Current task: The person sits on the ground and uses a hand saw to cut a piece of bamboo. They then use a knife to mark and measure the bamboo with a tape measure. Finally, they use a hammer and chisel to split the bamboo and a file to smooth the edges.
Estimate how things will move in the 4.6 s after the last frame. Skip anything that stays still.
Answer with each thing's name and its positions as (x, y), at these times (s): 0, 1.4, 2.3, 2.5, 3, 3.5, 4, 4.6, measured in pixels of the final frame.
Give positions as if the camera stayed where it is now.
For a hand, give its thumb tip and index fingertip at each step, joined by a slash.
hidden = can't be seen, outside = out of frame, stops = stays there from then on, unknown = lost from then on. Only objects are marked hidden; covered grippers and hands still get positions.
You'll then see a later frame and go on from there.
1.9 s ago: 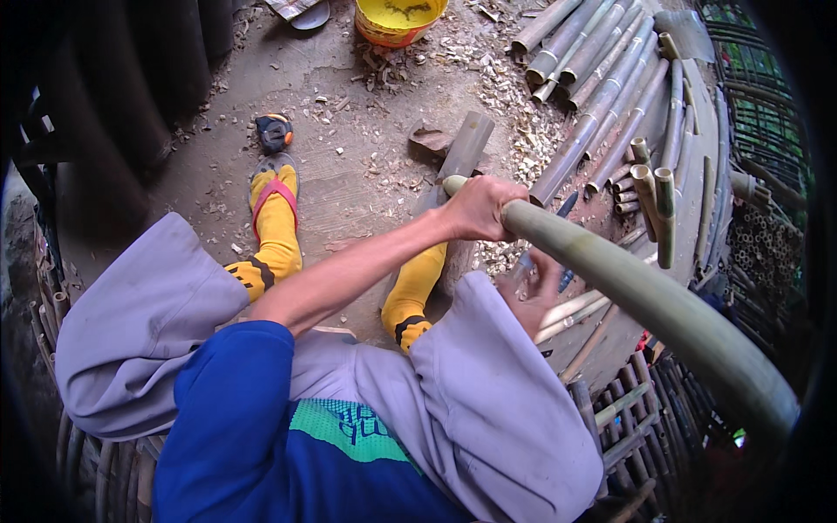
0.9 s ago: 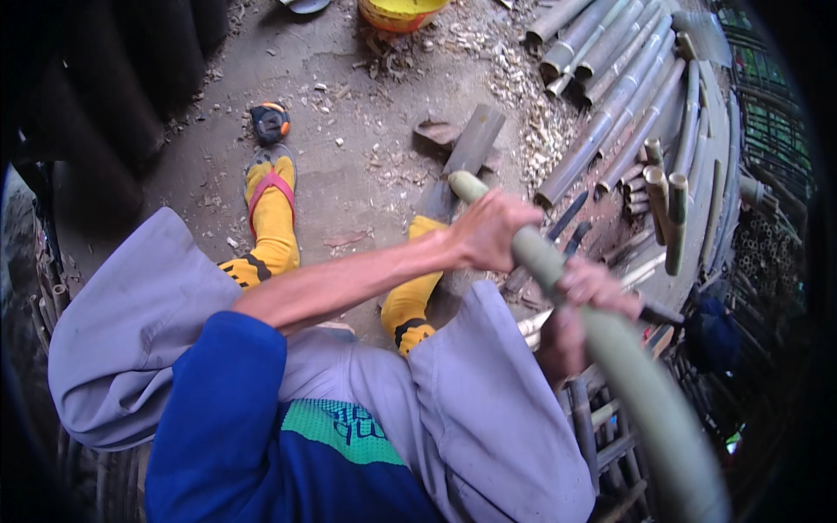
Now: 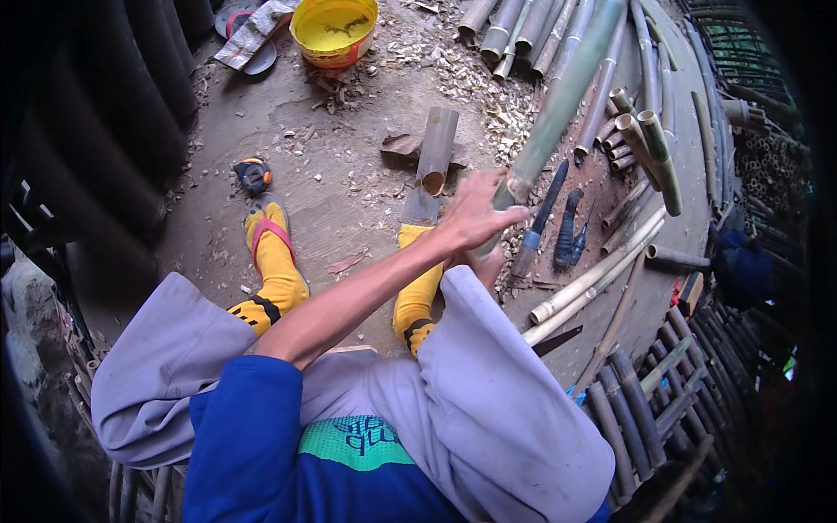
long green bamboo pole: (556, 115) (520, 109) stops
short knife with black wrapped handle: (569, 231) (479, 151) (398, 264) (386, 261) (432, 129) (504, 154) (570, 210) (564, 222)
machete with blue collar: (541, 218) (541, 218) (541, 218) (541, 218) (541, 218) (541, 218) (541, 218) (547, 237)
left hand: (515, 208)/(504, 184) (468, 214)/(462, 178) (401, 292)/(389, 264) (385, 286)/(375, 254) (401, 122)/(409, 118) (470, 216)/(467, 177) (373, 167)/(374, 154) (408, 181)/(393, 178)
right hand: (462, 244)/(473, 225) (490, 183)/(507, 155) (406, 266)/(392, 260) (390, 261)/(379, 254) (412, 155)/(432, 127) (468, 183)/(475, 158) (558, 224)/(570, 224) (519, 255)/(548, 243)

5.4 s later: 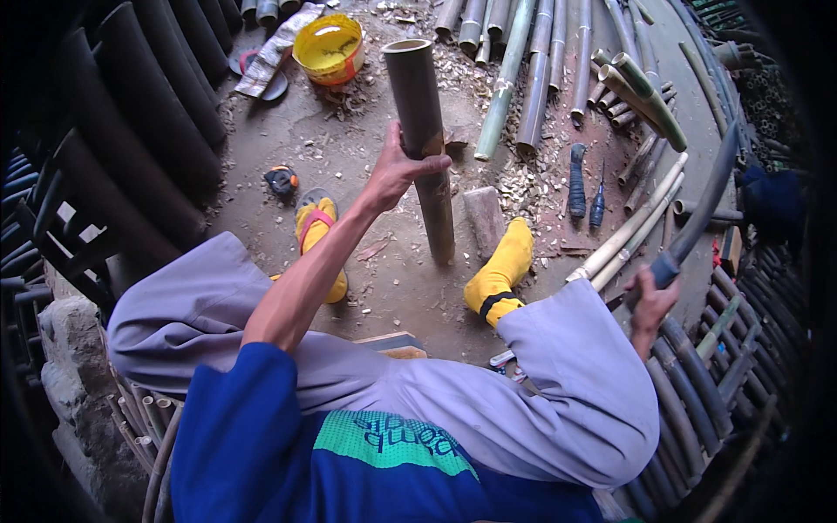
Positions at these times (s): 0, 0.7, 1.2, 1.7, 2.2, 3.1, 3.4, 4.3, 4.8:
brown bamboo tube with a hole: (426, 157) (347, 276) (342, 275) (339, 276) (344, 275) (347, 274) (347, 275) (376, 197) (370, 260)
machete with blue collar: (693, 229) (420, 229) (377, 208) (407, 198) (386, 215) (409, 199) (400, 203) (495, 167) (449, 193)
left hand: (449, 160)/(421, 120) (354, 311)/(316, 266) (343, 319)/(312, 279) (344, 321)/(310, 283) (346, 324)/(321, 288) (352, 321)/(319, 284) (352, 318)/(317, 279) (417, 217)/(394, 188) (356, 230)/(390, 252)
right hand: (644, 263)/(656, 258) (436, 297)/(454, 263) (392, 278)/(413, 253) (398, 276)/(422, 253) (406, 282)/(419, 263) (401, 276)/(425, 262) (398, 279)/(419, 264) (446, 231)/(468, 221) (426, 267)/(447, 249)

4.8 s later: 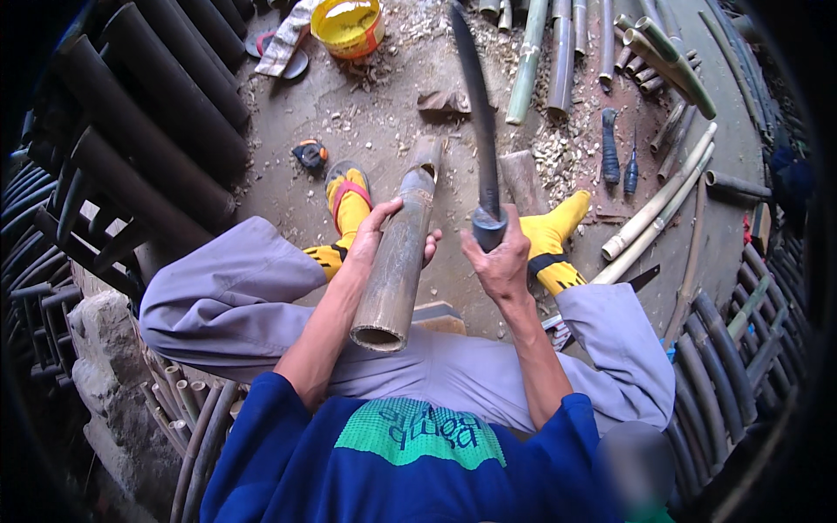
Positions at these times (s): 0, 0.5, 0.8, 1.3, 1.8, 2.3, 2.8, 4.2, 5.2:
brown bamboo tube with a hole: (408, 229) (339, 170) (332, 181) (341, 188) (345, 201) (343, 198) hidden (349, 209) (351, 205)
machete with blue collar: (487, 157) (408, 159) (403, 153) (403, 148) (392, 155) (436, 132) (492, 140) (398, 173) (411, 162)
left hand: (394, 199)/(428, 221) (304, 228)/(284, 172) (292, 222)/(252, 185) (306, 239)/(259, 203) (319, 254)/(267, 218) (322, 261)/(270, 223) unknown
right hand: (466, 234)/(486, 215) (426, 235)/(442, 210) (412, 234)/(432, 205) (407, 234)/(429, 204) (405, 231)/(427, 204) (403, 234)/(429, 202) (411, 231)/(440, 198) (415, 244)/(432, 227) (419, 247)/(433, 229)

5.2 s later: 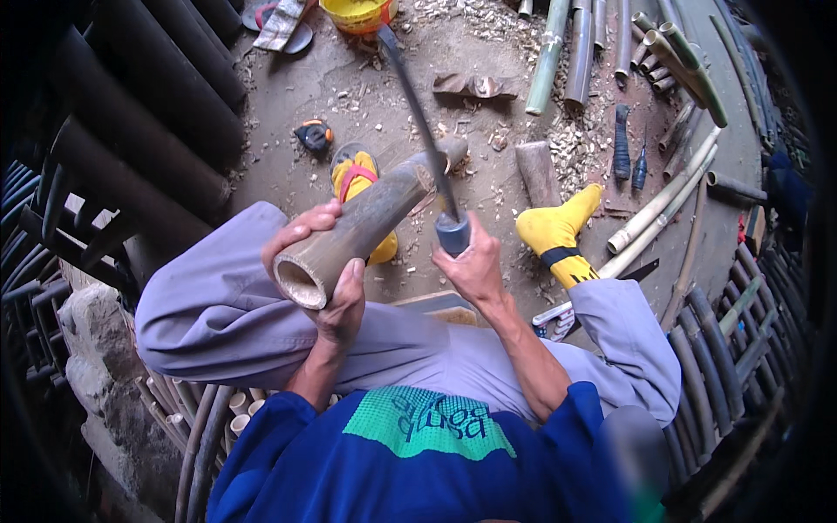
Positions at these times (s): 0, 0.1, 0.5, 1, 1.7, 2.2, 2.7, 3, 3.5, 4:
brown bamboo tube with a hole: (379, 209) (373, 216) (383, 215) (373, 174) (414, 99) (411, 95) (349, 49) (333, 107) (399, 147) (394, 141)
machete with blue collar: (433, 157) (461, 146) (436, 161) hidden (638, 152) stops
notched wooden support block: (475, 88) (475, 88) (475, 88) (475, 88) (475, 88) (475, 88) (474, 95) (464, 74) (456, 126) (454, 107)
left hand: (354, 271)/(295, 232) (355, 275)/(296, 236) (363, 271)/(305, 225) (306, 203)/(315, 181) (340, 102)/(356, 92) (338, 49)/(362, 44) outside (362, 55)/(356, 55) (447, 122)/(444, 94) (311, 157)/(328, 132)
right hand: (436, 246)/(452, 228) (438, 244)/(455, 227) (444, 250)/(458, 230) (745, 358)/(757, 337) (625, 177)/(638, 177) (626, 171)/(639, 168) (507, 112)/(503, 89) (475, 92)/(477, 99) (461, 156)/(484, 137) (520, 206)/(521, 193)

